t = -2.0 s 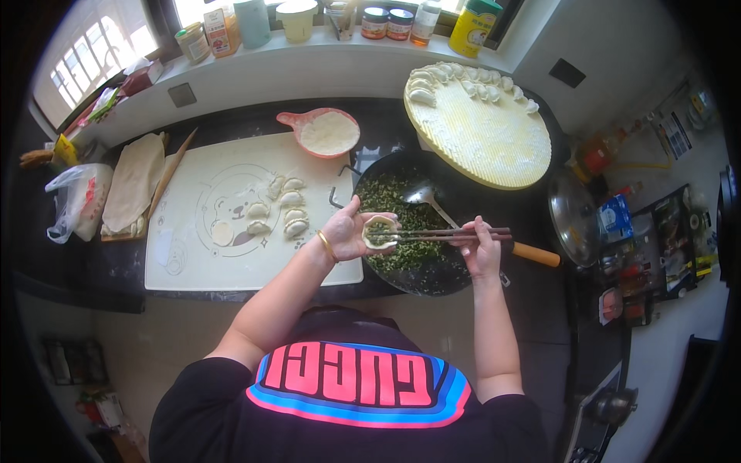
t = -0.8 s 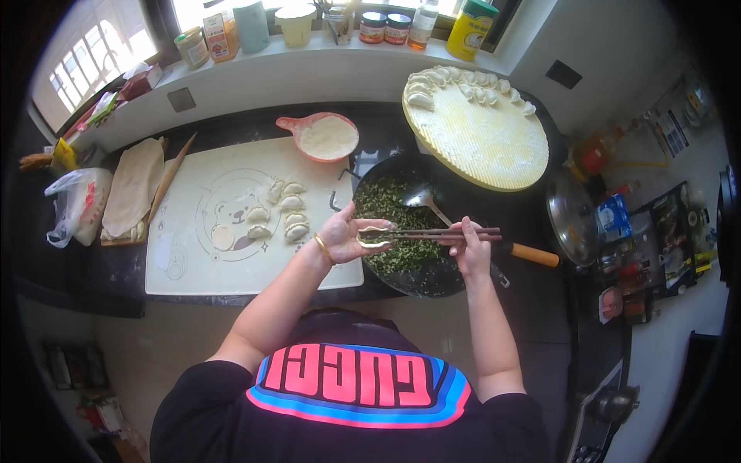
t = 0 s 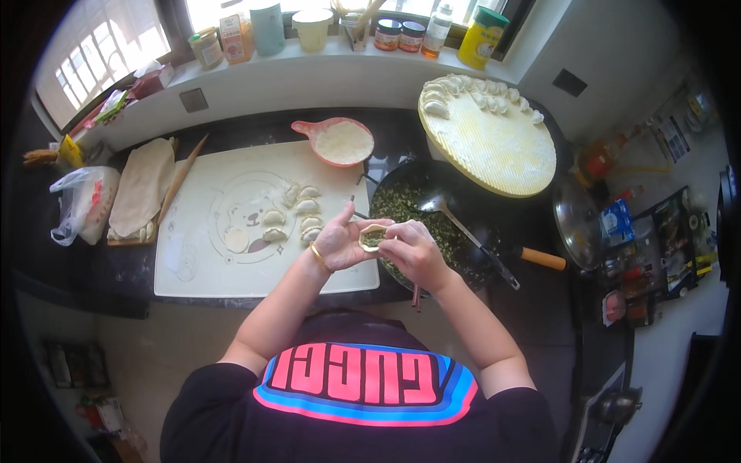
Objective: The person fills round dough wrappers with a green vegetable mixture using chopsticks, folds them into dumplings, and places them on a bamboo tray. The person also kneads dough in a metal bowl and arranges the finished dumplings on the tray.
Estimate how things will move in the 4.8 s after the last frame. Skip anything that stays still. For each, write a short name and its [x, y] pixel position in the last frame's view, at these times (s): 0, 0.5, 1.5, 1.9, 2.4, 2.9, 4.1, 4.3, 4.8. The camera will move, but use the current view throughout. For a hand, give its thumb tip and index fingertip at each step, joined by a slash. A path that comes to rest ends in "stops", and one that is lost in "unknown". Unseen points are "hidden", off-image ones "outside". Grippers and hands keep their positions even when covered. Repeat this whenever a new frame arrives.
dumpling wrapper with green filling: [372, 237] [360, 234] [375, 229] [383, 228] [408, 234] [423, 236] [407, 233] [410, 227] [406, 223]
left hand: [349, 200]/[390, 221] [372, 245]/[382, 216] [376, 239]/[385, 219] [386, 238]/[393, 218] [410, 243]/[417, 225] [427, 244]/[430, 227] [416, 247]/[418, 211] [419, 246]/[422, 218] [411, 237]/[411, 201]
right hand: [387, 252]/[386, 244] [375, 234]/[377, 228] [391, 237]/[392, 233] [398, 244]/[404, 231] [424, 238]/[426, 234] [440, 237]/[443, 233] [425, 232]/[423, 227] [427, 225]/[428, 223] [420, 228]/[421, 220]

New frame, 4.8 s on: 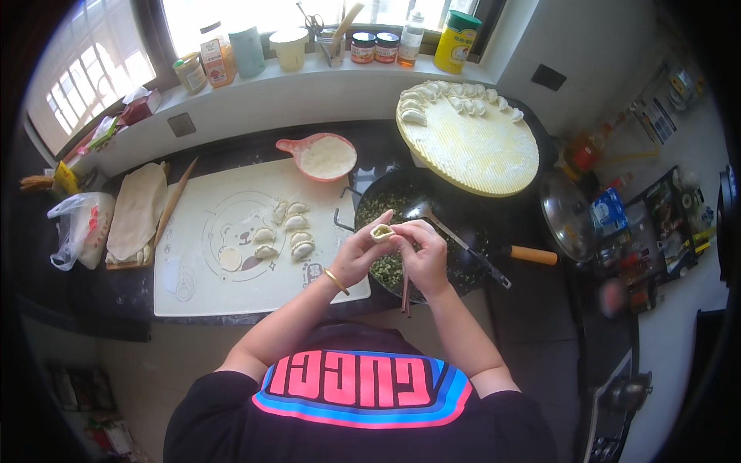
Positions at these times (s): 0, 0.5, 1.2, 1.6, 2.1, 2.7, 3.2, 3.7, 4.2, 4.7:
dumpling wrapper with green filling: [383, 233] [385, 236] [383, 245] [384, 247] [384, 245] [378, 245] [369, 243] [367, 239] [372, 234] [377, 232]
left hand: [389, 246]/[387, 211] [392, 258]/[384, 212] [390, 264]/[393, 234] [390, 266]/[391, 230] [390, 263]/[381, 217] [387, 261]/[375, 210] [380, 255]/[366, 212] [377, 255]/[363, 211] [378, 253]/[370, 213] [379, 250]/[374, 213]
right hand: [396, 236]/[396, 228] [399, 238]/[398, 234] [387, 253]/[393, 242] [392, 251]/[392, 242] [390, 246]/[389, 240] [380, 241]/[382, 236] [373, 238]/[378, 235] [369, 238]/[371, 234] [377, 236]/[380, 233] [386, 237]/[389, 235]

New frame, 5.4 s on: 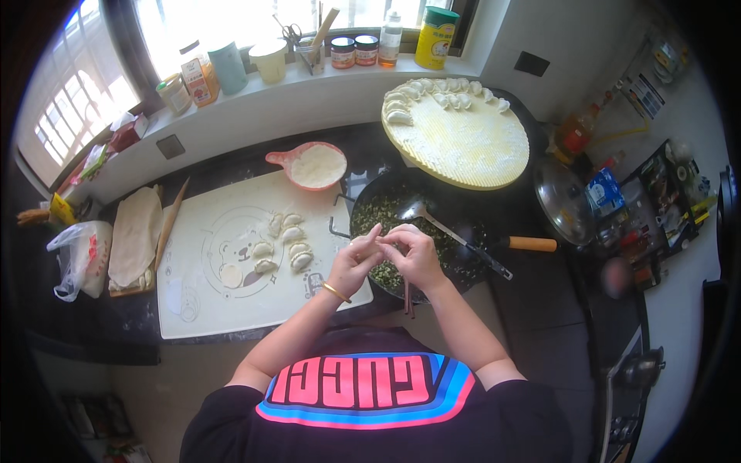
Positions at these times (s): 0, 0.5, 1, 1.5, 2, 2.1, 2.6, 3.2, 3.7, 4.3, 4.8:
dumpling wrapper with green filling: [377, 241] [382, 243] [385, 245] [386, 246] [380, 246] [380, 252] [306, 271] [252, 222] [261, 225] stops
left hand: [382, 257]/[377, 226] [385, 256]/[385, 229] [390, 259]/[392, 231] [389, 257]/[389, 231] [375, 255]/[379, 233] [372, 257]/[379, 240] [303, 270]/[302, 260] [239, 230]/[243, 219] [248, 229]/[251, 220] [258, 223]/[259, 204] [216, 272]/[213, 264]
right hand: [384, 244]/[386, 242] [389, 245]/[391, 243] [391, 243]/[392, 240] [393, 244]/[393, 242] [385, 246]/[387, 245] [379, 247]/[384, 249] [317, 277]/[323, 276] [295, 285]/[305, 256] [280, 269]/[302, 236] unknown

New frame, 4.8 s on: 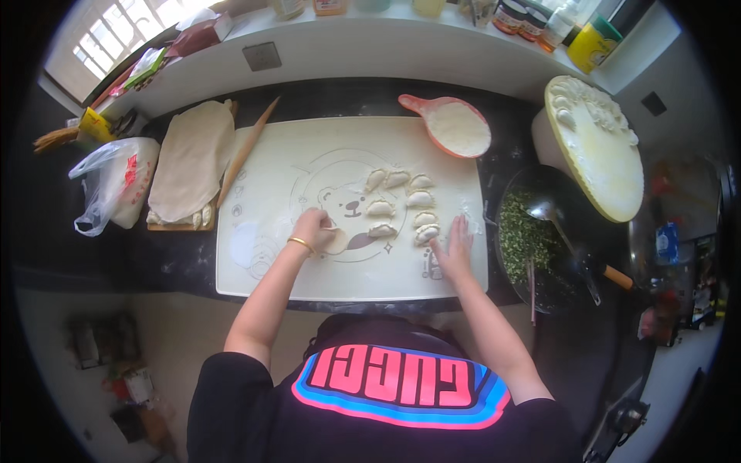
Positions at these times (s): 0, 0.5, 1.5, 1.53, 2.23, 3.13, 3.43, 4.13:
pair of brown chopsticks: [533, 289] [533, 289] [572, 242] [571, 240] [563, 236] [567, 261] [559, 257] [562, 251]
round dough wrapper: [333, 240] [363, 232] [495, 272] [495, 272] [491, 275] [493, 269] [495, 272] [511, 253]
left hand: [331, 232]/[327, 220] [362, 233]/[370, 223] [510, 264]/[518, 262] [510, 264]/[518, 262] [506, 268]/[513, 264] [509, 259]/[516, 256] [512, 261]/[520, 260] [514, 234]/[537, 241]
right hand: [432, 240]/[460, 217] [535, 260]/[530, 251] [599, 253]/[595, 251] [598, 249]/[594, 247] [597, 249]/[590, 248] [594, 264]/[589, 262] [589, 260]/[582, 260] [599, 263]/[591, 265]

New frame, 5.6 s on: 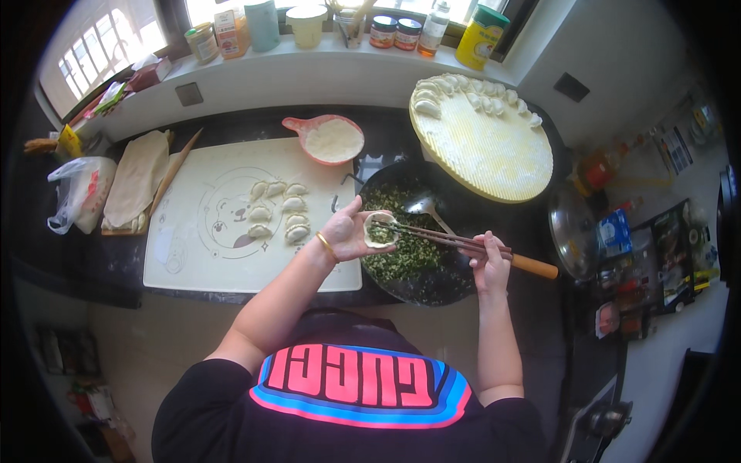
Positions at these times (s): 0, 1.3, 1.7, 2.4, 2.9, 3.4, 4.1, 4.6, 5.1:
pair of brown chopsticks: [446, 238] [444, 245] [422, 245] [433, 254] [443, 250] [443, 248] [443, 254] [442, 245] [437, 245]
round dough wrapper: [381, 229] [354, 230] [347, 227] [371, 234] [377, 238] [380, 242] [381, 251] [376, 245] [370, 241]
left hand: [359, 195]/[392, 213] [332, 199]/[362, 212] [324, 198]/[354, 209] [349, 201]/[380, 216] [356, 202]/[387, 221] [360, 203]/[393, 225] [364, 209]/[395, 234] [359, 207]/[391, 232] [360, 204]/[388, 230]
right hand: [492, 233]/[480, 237] [478, 242]/[467, 248] [452, 240]/[443, 246] [467, 265]/[458, 263] [488, 249]/[474, 252] [491, 242]/[477, 248] [482, 244]/[473, 251] [488, 231]/[475, 238] [477, 233]/[464, 240]

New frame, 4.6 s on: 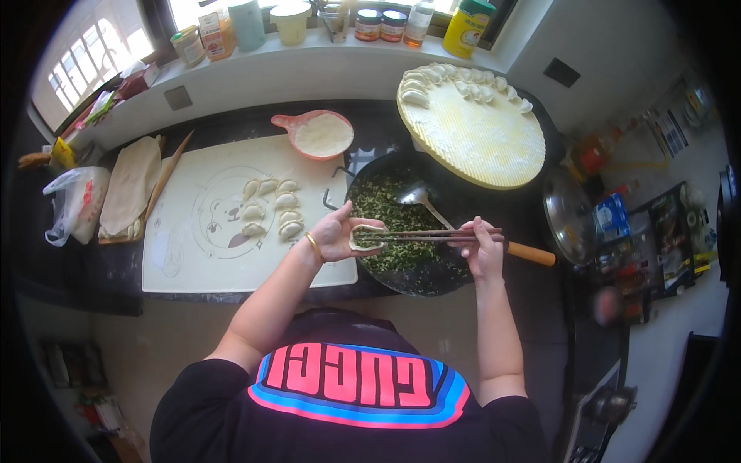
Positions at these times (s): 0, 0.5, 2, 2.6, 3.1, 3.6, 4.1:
pair of brown chopsticks: [434, 235] [429, 236] [389, 271] stops
round dough wrapper: [367, 238] [361, 235] [371, 226] [389, 220] [391, 226] stops
left hand: [349, 201]/[382, 225] [350, 198]/[379, 223] [380, 234]/[392, 217] [380, 221]/[390, 211] [382, 226]/[391, 217] [383, 231]/[393, 218] [386, 233]/[396, 220]
right hand: [480, 219]/[468, 227] [468, 221]/[456, 229] [387, 225]/[389, 221] [426, 221]/[426, 212] [401, 238]/[404, 228] stops

